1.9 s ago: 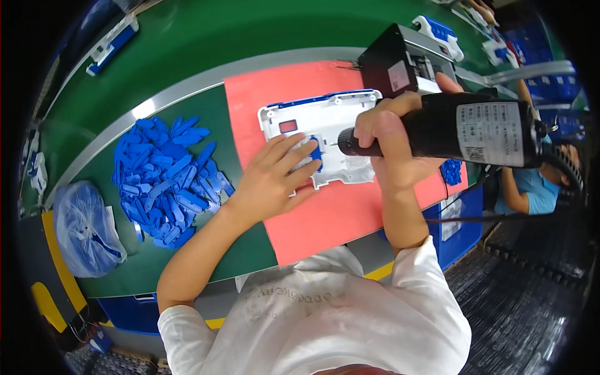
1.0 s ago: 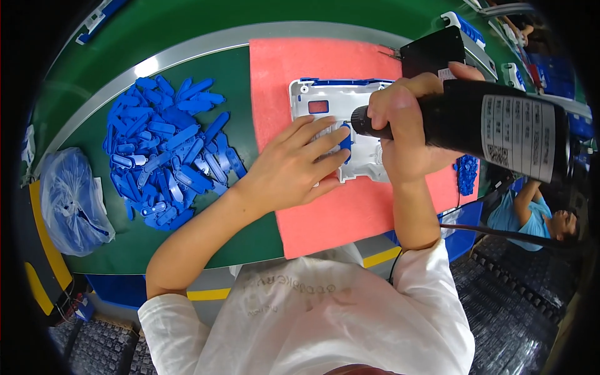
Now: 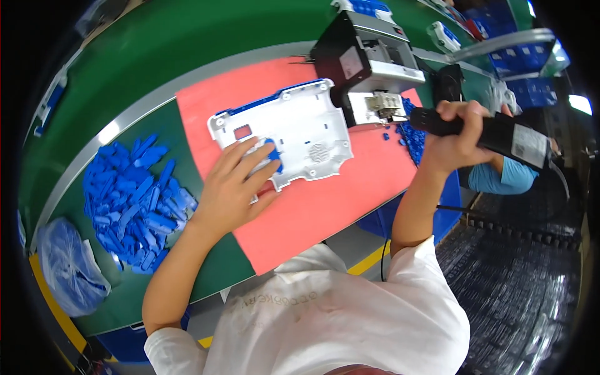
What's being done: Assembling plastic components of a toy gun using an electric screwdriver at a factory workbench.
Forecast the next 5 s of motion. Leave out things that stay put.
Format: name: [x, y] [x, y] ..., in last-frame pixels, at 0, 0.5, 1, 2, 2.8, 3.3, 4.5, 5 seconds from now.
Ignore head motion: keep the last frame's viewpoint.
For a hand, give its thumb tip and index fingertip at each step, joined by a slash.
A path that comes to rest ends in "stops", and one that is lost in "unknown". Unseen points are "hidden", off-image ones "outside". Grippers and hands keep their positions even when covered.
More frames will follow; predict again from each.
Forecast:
black electric screwdriver: [480, 133] [471, 131] [386, 141] [377, 140] [371, 150] [368, 159] [469, 151] [364, 122]
left hand: [266, 194]/[277, 166] [269, 193]/[276, 167] [275, 193]/[279, 167] stops
right hand: [471, 104]/[496, 98] [446, 106]/[477, 92] [311, 130]/[369, 74] [314, 124]/[361, 80] [301, 140]/[346, 89] [295, 152]/[331, 108] [456, 131]/[490, 101] [298, 118]/[336, 54]

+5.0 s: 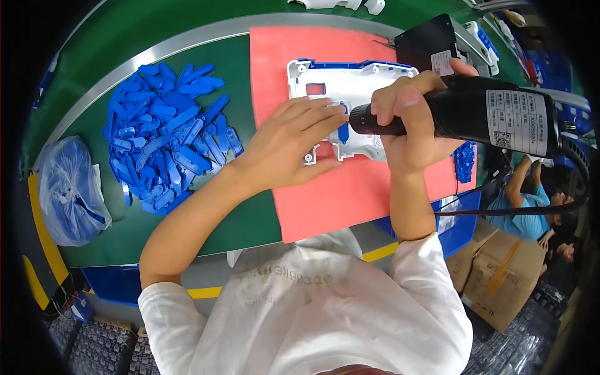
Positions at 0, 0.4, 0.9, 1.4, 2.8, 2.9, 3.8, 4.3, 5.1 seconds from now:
black electric screwdriver: [459, 114] [451, 124] [448, 142] [530, 166] [455, 171] [450, 180] [525, 208] [501, 144] [503, 115]
white and blue toy gun shell: [349, 110] [349, 109] [351, 109] [337, 106] [352, 109] [353, 107] [339, 63] outside outside
white and blue toy gun shell: [337, 4] [337, 4] [337, 4] [337, 4] [337, 4] [337, 4] [337, 4] [337, 4] outside
left hand: [335, 158]/[343, 118] [333, 160]/[339, 123] [334, 162]/[339, 125] [324, 162]/[336, 128] [330, 166]/[344, 137] [329, 166]/[343, 136] [353, 59]/[337, 75] outside unknown
right hand: [403, 89]/[448, 49] [387, 95]/[435, 59] [373, 111]/[413, 78] [528, 139]/[547, 141] [382, 141]/[426, 113] [378, 156]/[428, 133] [531, 213]/[542, 167] [426, 148]/[447, 118] [445, 154]/[443, 149]

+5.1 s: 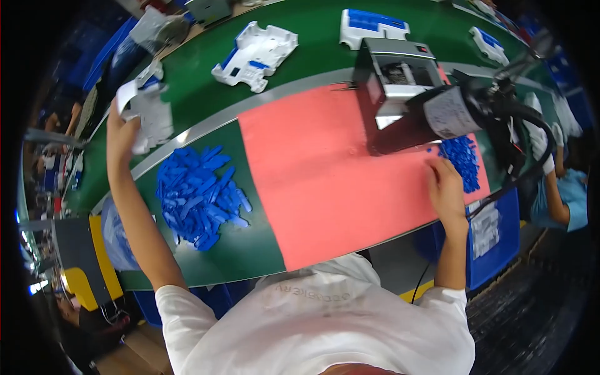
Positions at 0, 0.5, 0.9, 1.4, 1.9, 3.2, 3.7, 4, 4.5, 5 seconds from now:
white and blue toy gun shell: [146, 116] [284, 178] [283, 182] [283, 182] [287, 179] [294, 172] [313, 163] [314, 158] [319, 153] [320, 154]
white and blue toy gun shell: [375, 28] [375, 28] [375, 28] [375, 28] [375, 28] [375, 28] [275, 40] [211, 100] [148, 187] [157, 190]
flat blue plastic strip: hidden hidden hidden [261, 180] [278, 195] [285, 187] [303, 176] [306, 174] stops
left hand: [135, 119]/[130, 91] [260, 189]/[240, 159] [227, 184]/[221, 175] [267, 197]/[268, 191] [280, 229]/[272, 199] [280, 217]/[287, 195] [300, 207]/[303, 187] [303, 205]/[305, 185] [308, 211]/[312, 183] [299, 205]/[304, 183]
right hand: [432, 169]/[429, 165] [292, 174]/[283, 170] [284, 182]/[279, 178] [260, 183]/[251, 167] [282, 190]/[275, 181] [250, 98]/[255, 77] [299, 49]/[304, 33] [244, 97]/[239, 76] [173, 176]/[166, 161] [304, 171]/[331, 134]

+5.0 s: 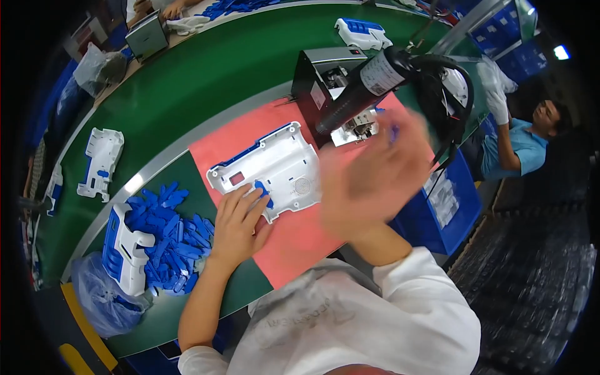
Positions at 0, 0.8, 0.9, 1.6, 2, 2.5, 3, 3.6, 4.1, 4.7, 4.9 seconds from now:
black electric screwdriver: [364, 89] [410, 98] [409, 101] [277, 127] [273, 133] [263, 127] [378, 97] [292, 133] [288, 139] [295, 157] [324, 139]
white and blue toy gun shell: [266, 173] [259, 179] [259, 179] [255, 185] [250, 187] [251, 188] [254, 179] [252, 183] [253, 181] [254, 179] [247, 178]
flat blue plastic strip: [263, 194] [252, 201] [252, 201] [253, 192] [251, 193] [250, 196] [249, 198] [252, 194] [251, 192] [252, 191] [246, 194]
right hand: [266, 179]/[286, 133] [376, 91]/[401, 64] [375, 94]/[399, 67] [235, 135]/[257, 90] [231, 151]/[233, 114] [227, 154]/[235, 121] [352, 88]/[373, 66] [248, 149]/[261, 103] [245, 155]/[254, 111] [245, 177]/[242, 146] [276, 148]/[288, 112]

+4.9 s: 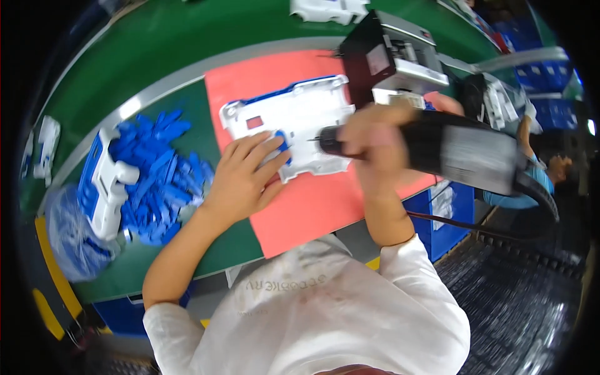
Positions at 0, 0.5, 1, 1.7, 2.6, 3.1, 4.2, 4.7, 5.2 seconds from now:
black electric screwdriver: [431, 148] [487, 128] [392, 115] [377, 144] [494, 127] [414, 149] [538, 164] [494, 159] [409, 159]
white and blue toy gun shell: [291, 127] [293, 128] [301, 130] [305, 125] [298, 121] [303, 126] [298, 123] [295, 126] [305, 121]
flat blue plastic strip: [282, 146] [279, 148] [296, 143] [300, 143] [284, 142] [295, 140] [284, 143] [283, 146] [299, 138]
left hand: [276, 183]/[285, 156] [276, 184]/[284, 158] [287, 182]/[288, 141] [287, 184]/[283, 143] [284, 182]/[288, 154] [289, 184]/[296, 150] [284, 182]/[289, 147] [279, 184]/[285, 148] [288, 185]/[298, 159]
right hand: [370, 125]/[413, 91] [468, 103]/[500, 93] [311, 113]/[359, 54] [286, 140]/[307, 96] [491, 109]/[515, 105] [340, 144]/[395, 86] [540, 142]/[556, 144] [483, 139]/[520, 121] [338, 156]/[398, 99]

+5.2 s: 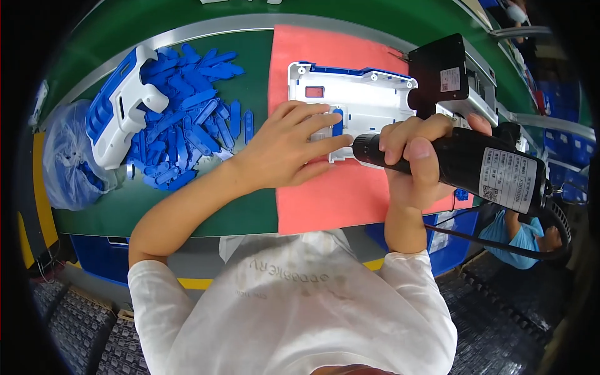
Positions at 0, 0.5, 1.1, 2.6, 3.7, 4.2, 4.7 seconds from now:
black electric screwdriver: [455, 164] [441, 170] [433, 190] [477, 164] [497, 124] stops
white and blue toy gun shell: [349, 111] [353, 113] [360, 110] outside outside stops
white and blue toy gun shell: outside outside outside outside hidden [339, 115] [328, 115]
flat blue plastic strip: [337, 126] [339, 126] [344, 127] hidden outside stops
left hand: [323, 165]/[343, 141] [325, 167]/[339, 144] [322, 166]/[335, 140] outside unknown
right hand: [412, 137]/[468, 107] [379, 149]/[440, 108] [367, 174]/[429, 141] [421, 158]/[445, 136] [446, 156]/[447, 155] [419, 187]/[418, 178] [321, 129]/[312, 120]

